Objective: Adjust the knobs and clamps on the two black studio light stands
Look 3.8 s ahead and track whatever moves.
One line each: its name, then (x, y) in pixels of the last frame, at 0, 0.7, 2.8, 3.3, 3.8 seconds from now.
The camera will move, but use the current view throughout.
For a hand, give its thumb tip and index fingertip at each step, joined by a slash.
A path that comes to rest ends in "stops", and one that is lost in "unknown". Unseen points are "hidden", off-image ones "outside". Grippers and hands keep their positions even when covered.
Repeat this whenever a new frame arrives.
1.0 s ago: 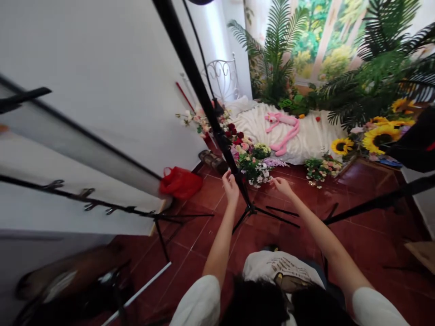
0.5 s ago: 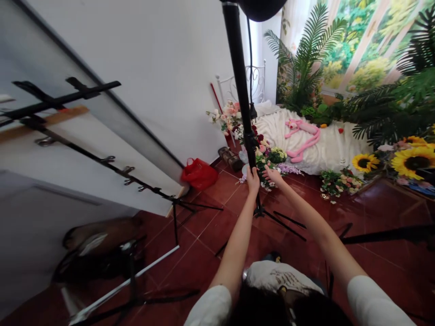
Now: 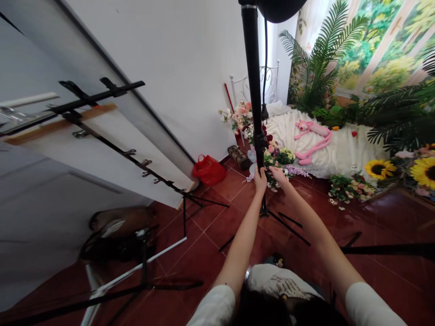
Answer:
right hand: (267, 165)/(267, 166) (271, 165)/(267, 167) (263, 174)/(265, 163) (269, 173)/(267, 167) (271, 167)/(267, 166)

